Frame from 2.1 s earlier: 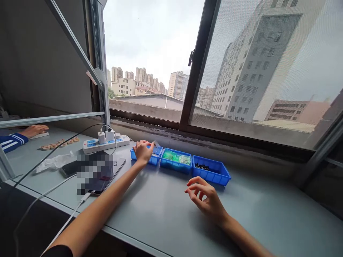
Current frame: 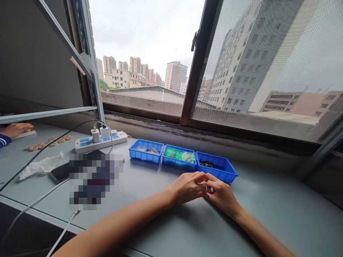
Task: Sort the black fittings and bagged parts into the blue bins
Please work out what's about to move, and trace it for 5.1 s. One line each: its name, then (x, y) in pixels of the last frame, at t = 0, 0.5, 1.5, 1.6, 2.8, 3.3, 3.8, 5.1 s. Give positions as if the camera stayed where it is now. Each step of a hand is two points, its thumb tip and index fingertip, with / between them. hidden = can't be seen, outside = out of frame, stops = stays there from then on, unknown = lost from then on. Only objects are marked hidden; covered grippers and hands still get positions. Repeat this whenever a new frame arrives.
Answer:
left hand: (207, 193)/(204, 189) (209, 190)/(210, 192) (208, 191)/(206, 193) (209, 192)/(207, 193) (212, 195)/(208, 196) (211, 198)/(202, 196) (212, 196)/(207, 194) (203, 183)/(202, 183)
right hand: (200, 187)/(200, 192) (201, 189)/(200, 193) (202, 184)/(205, 193) (202, 183)/(202, 190) (201, 185)/(199, 189) (208, 176)/(208, 181) (214, 172)/(211, 171) (209, 182)/(203, 183)

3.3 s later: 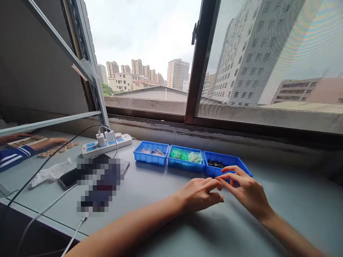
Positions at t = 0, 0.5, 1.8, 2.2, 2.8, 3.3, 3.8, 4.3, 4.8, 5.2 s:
left hand: (223, 202)/(213, 199) (224, 200)/(219, 198) (213, 185)/(212, 185) (211, 188)/(210, 190) (211, 185)/(214, 186) (205, 179)/(206, 181) (202, 181)/(201, 182) (203, 183)/(200, 183) stops
right hand: (218, 178)/(219, 182) (225, 173)/(221, 172) (219, 184)/(213, 185) (221, 183)/(214, 184) (219, 184)/(214, 185) (222, 182)/(217, 182) (222, 182)/(216, 180) (222, 182)/(216, 182) stops

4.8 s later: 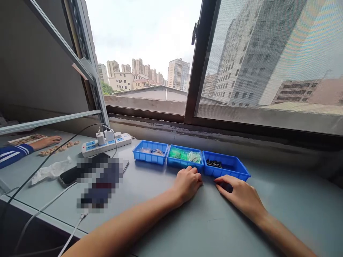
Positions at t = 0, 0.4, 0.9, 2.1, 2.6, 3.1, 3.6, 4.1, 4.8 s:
left hand: (201, 183)/(198, 183) (201, 183)/(198, 184) (201, 182)/(198, 183) (203, 183)/(199, 183) (202, 178)/(202, 179) (201, 180)/(201, 180) (203, 178)/(203, 179) (201, 178)/(204, 175) (204, 177)/(204, 178)
right hand: (219, 183)/(214, 184) (218, 183)/(212, 182) (216, 183)/(212, 184) (217, 183)/(214, 186) (216, 185)/(214, 189) (215, 184)/(214, 188) (216, 181)/(212, 185) (217, 184)/(214, 188) (229, 167)/(228, 172)

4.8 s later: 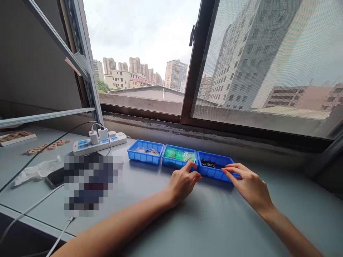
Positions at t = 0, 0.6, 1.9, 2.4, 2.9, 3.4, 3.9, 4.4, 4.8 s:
blue plastic bin: (218, 166) (218, 166) (220, 173) (228, 193) (229, 198) (232, 198) (231, 198) (228, 196) (228, 195)
pile of black fittings: (208, 163) (208, 163) (211, 168) (219, 184) (219, 188) (223, 188) (221, 191) (218, 195) (217, 195)
left hand: (199, 177)/(199, 179) (202, 184)/(198, 182) (205, 182)/(199, 181) (210, 187)/(210, 182) (212, 208)/(214, 185) (211, 209)/(218, 193) (214, 216)/(223, 188) (219, 214)/(222, 183) (218, 213)/(222, 183)
right hand: (223, 168)/(222, 173) (219, 173)/(219, 177) (219, 170)/(217, 171) (226, 170)/(223, 171) (221, 180)/(231, 191) (231, 177)/(248, 186) (232, 177)/(246, 191) (234, 173)/(242, 188) (228, 170)/(223, 162)

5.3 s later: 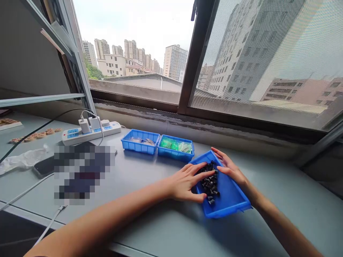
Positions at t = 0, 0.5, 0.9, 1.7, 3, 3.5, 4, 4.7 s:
blue plastic bin: (221, 185) (222, 187) (221, 189) (217, 187) (209, 186) (221, 186) (225, 183) (220, 185)
pile of black fittings: (210, 184) (214, 187) (212, 191) (207, 190) hidden (197, 208) (197, 187) (199, 192)
left hand: (209, 202)/(215, 173) (212, 209)/(216, 174) (215, 212)/(213, 171) (215, 204)/(207, 173) (210, 199)/(206, 181) (212, 197)/(208, 175) (208, 188)/(208, 178) (208, 209)/(204, 186)
right hand: (216, 165)/(210, 148) (213, 165)/(207, 151) (207, 169)/(202, 151) (197, 167)/(197, 150) (194, 171)/(193, 155) (210, 167)/(217, 157) (214, 164)/(222, 156) (205, 166)/(209, 155)

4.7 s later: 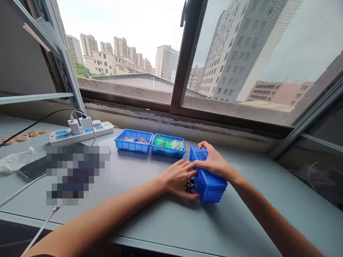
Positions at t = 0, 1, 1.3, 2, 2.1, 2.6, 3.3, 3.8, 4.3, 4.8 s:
blue plastic bin: (208, 176) (213, 171) (216, 167) (221, 162) (219, 164) (209, 152) (207, 152) stops
pile of black fittings: (190, 186) (189, 184) (189, 185) (188, 183) (188, 183) (187, 182) (185, 179) (185, 180) (186, 178) (186, 182)
left hand: (199, 199)/(195, 179) (196, 173)/(194, 167) (199, 191)/(198, 177) (197, 202)/(196, 182) (197, 200)/(196, 180) (194, 178)/(193, 173) (185, 164)/(182, 164) (187, 170)/(183, 168) (194, 189)/(193, 167) (192, 168)/(190, 170)
right hand: (195, 161)/(198, 151) (205, 155)/(209, 148) (208, 151)/(211, 144) (215, 152)/(210, 148) (213, 152)/(207, 149) (198, 145)/(191, 140) (191, 144)/(189, 136) (188, 140)/(186, 130) (189, 136)/(185, 133) (196, 163)/(186, 162)

